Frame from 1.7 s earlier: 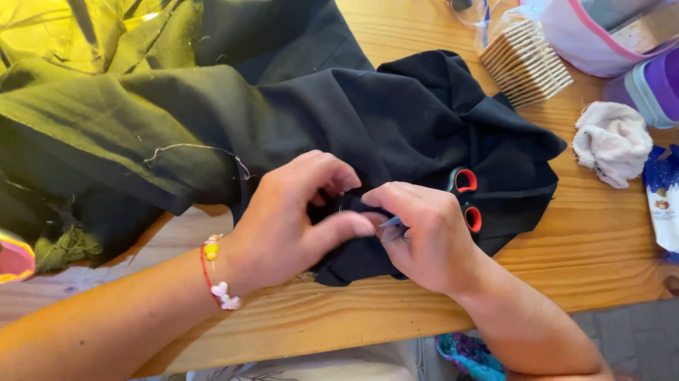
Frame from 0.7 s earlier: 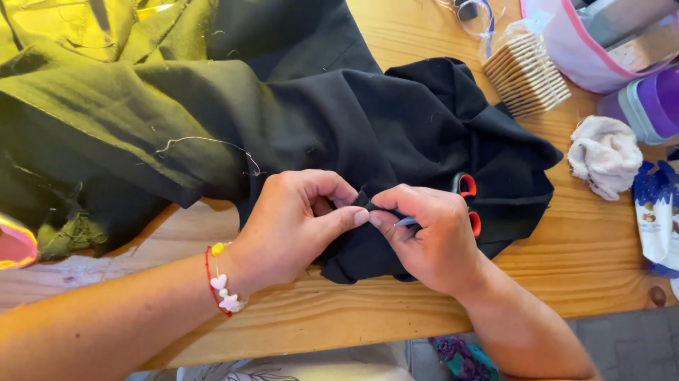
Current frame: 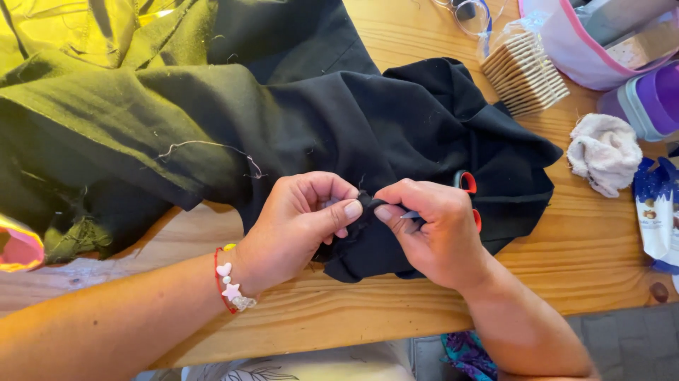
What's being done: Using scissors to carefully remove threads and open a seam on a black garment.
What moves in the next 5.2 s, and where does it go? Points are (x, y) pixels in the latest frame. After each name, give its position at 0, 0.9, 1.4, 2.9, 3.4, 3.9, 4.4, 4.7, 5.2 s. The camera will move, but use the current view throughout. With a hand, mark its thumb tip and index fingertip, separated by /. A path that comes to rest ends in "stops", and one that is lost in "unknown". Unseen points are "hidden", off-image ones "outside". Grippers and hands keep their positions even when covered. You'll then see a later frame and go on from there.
scissors with red and black handles: (465, 190) (480, 204) (489, 212) (488, 232) (497, 225) (492, 231) (477, 227) (504, 221) (485, 200)
right hand: (381, 205)/(379, 211) (455, 226)/(455, 162) (393, 222)/(389, 237) (376, 207)/(382, 206) (383, 211)/(382, 199) (378, 214)/(382, 215) (369, 212)/(370, 208) (385, 206)/(399, 172) (376, 206)/(372, 203)

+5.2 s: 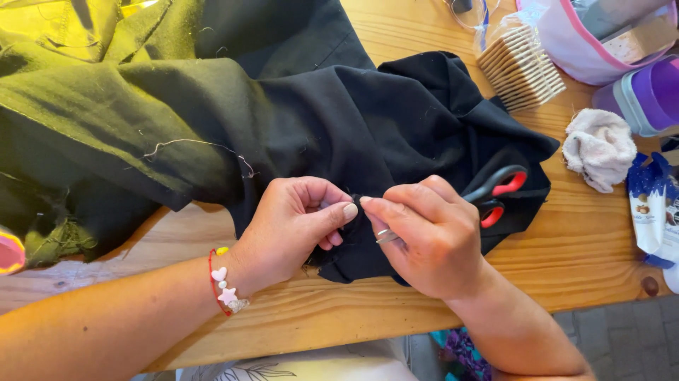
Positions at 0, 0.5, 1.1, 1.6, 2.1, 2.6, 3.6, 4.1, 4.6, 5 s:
scissors with red and black handles: (481, 198) (483, 182) (477, 204) (474, 208) (423, 228) (410, 207) (422, 200) (415, 203) (411, 206) (401, 214)
black garment: (306, 137) (306, 135) (305, 137) (307, 137) (309, 119) (303, 135) stops
left hand: (354, 207)/(352, 215) (358, 241)/(348, 247) (345, 218)/(368, 187) (350, 220)/(357, 226) (301, 188)/(339, 171) (368, 222)/(346, 221) (361, 204)/(367, 214) (364, 217)/(362, 209) (366, 215)/(357, 225) (346, 222)/(350, 232)
right hand: (370, 204)/(367, 201) (401, 179)/(394, 185) (379, 203)/(383, 206) (380, 226)/(360, 201) (377, 238)/(395, 229) (373, 214)/(367, 211) (385, 216)/(382, 202) (383, 199)/(389, 214) (376, 203)/(384, 218) (363, 214)/(372, 224)

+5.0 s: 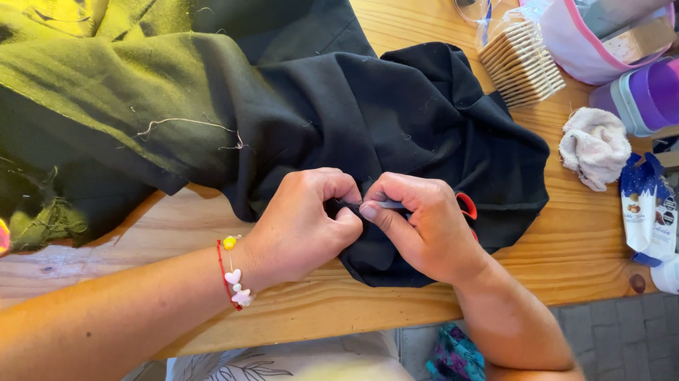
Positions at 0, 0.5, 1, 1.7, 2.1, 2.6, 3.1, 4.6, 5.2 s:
scissors with red and black handles: (401, 206) (408, 201) (407, 201) (411, 196) (455, 207) (481, 200) (473, 207) stops
left hand: (345, 214)/(348, 224) (360, 210)/(355, 214) (328, 216)/(355, 223) (348, 216)/(360, 224) (356, 209)/(364, 212) (352, 209)/(355, 213) (352, 214)/(355, 220) (349, 225)/(352, 236) (348, 226)/(349, 236)
right hand: (363, 205)/(371, 216) (372, 200)/(382, 213) (372, 194)/(380, 214) (373, 194)/(375, 204) (360, 197)/(356, 204) (374, 215)/(372, 211) (368, 217)/(372, 221) (361, 233)/(379, 237) (360, 234)/(377, 238)

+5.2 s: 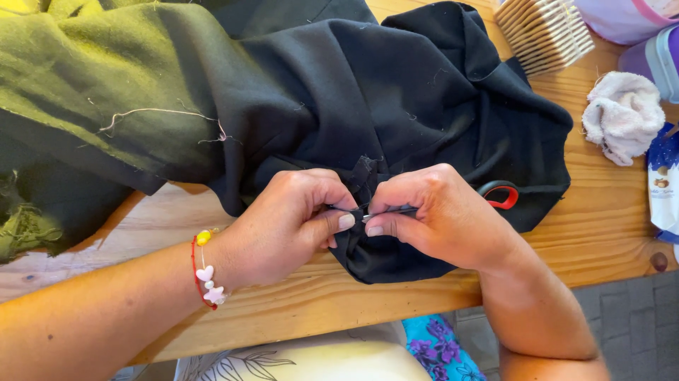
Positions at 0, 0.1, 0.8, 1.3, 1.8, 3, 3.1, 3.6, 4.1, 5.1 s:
scissors with red and black handles: (488, 195) (488, 195) (489, 202) (480, 211) (411, 207) (467, 205) (471, 207) (416, 198) (398, 168) (508, 202)
left hand: (349, 217)/(350, 228) (349, 217)/(351, 227) (348, 218)/(352, 228) (348, 213)/(350, 222) (342, 208)/(359, 210) (337, 217)/(330, 224) (337, 220)/(328, 226) (351, 202)/(347, 208) (347, 194)/(344, 208) (348, 205)/(347, 214)
right hand: (362, 226)/(381, 230) (361, 227)/(382, 231) (361, 222)/(381, 228) (363, 213)/(382, 225) (363, 221)/(351, 184) (362, 213)/(368, 220) (369, 211)/(371, 218) (369, 199)/(374, 206) (403, 183)/(384, 131) (373, 207)/(377, 204)

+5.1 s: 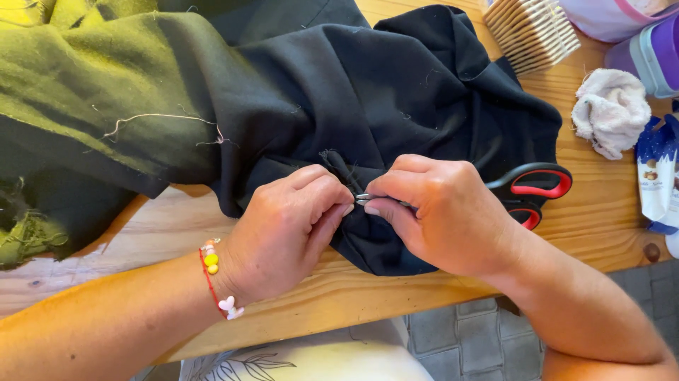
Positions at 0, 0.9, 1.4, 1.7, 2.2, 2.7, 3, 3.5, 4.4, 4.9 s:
scissors with red and black handles: (499, 195) (498, 201) (390, 195) (392, 198) (457, 182) (454, 179) (390, 201) (394, 199) (398, 192) (460, 191)
left hand: (345, 203)/(344, 212) (343, 204)/(339, 215) (341, 207)/(343, 219) (334, 206)/(333, 217) (334, 206)/(331, 216) (322, 208)/(321, 216) (317, 207)/(322, 211) (335, 210)/(325, 221) (341, 209)/(341, 222) (348, 207)/(345, 219)
right hand: (369, 204)/(372, 202) (390, 195)/(384, 209) (350, 214)/(360, 204) (359, 205)/(371, 210) (351, 212)/(361, 218) (352, 208)/(356, 219) (363, 205)/(362, 212) (352, 208)/(363, 212) (354, 203)/(360, 207) (367, 194)/(359, 196)

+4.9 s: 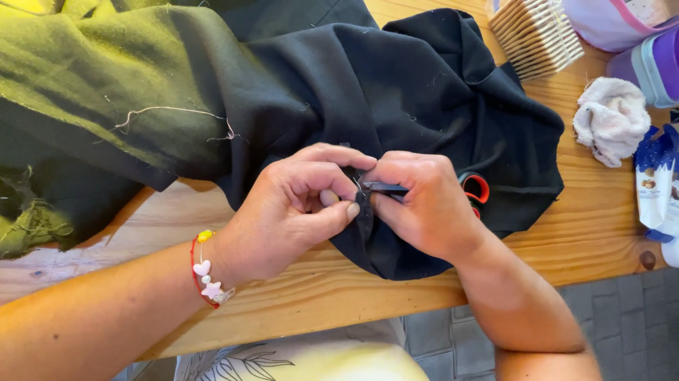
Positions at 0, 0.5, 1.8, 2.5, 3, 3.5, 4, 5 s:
scissors with red and black handles: (466, 193) (522, 184) (511, 207) (500, 212) (409, 194) (390, 198) (390, 200) (413, 203)
left hand: (355, 205)/(352, 217) (352, 196)/(347, 200) (346, 205)/(344, 217) (339, 206)/(338, 219) (341, 204)/(345, 212) (335, 211)/(332, 223) (353, 206)/(344, 221) (365, 222)/(368, 226)
right hand: (373, 193)/(366, 195) (400, 191)/(379, 164) (378, 202)/(397, 210) (388, 195)/(389, 214) (370, 208)/(358, 171) (361, 206)/(372, 205) (362, 207)/(369, 206) (382, 212)/(382, 208)

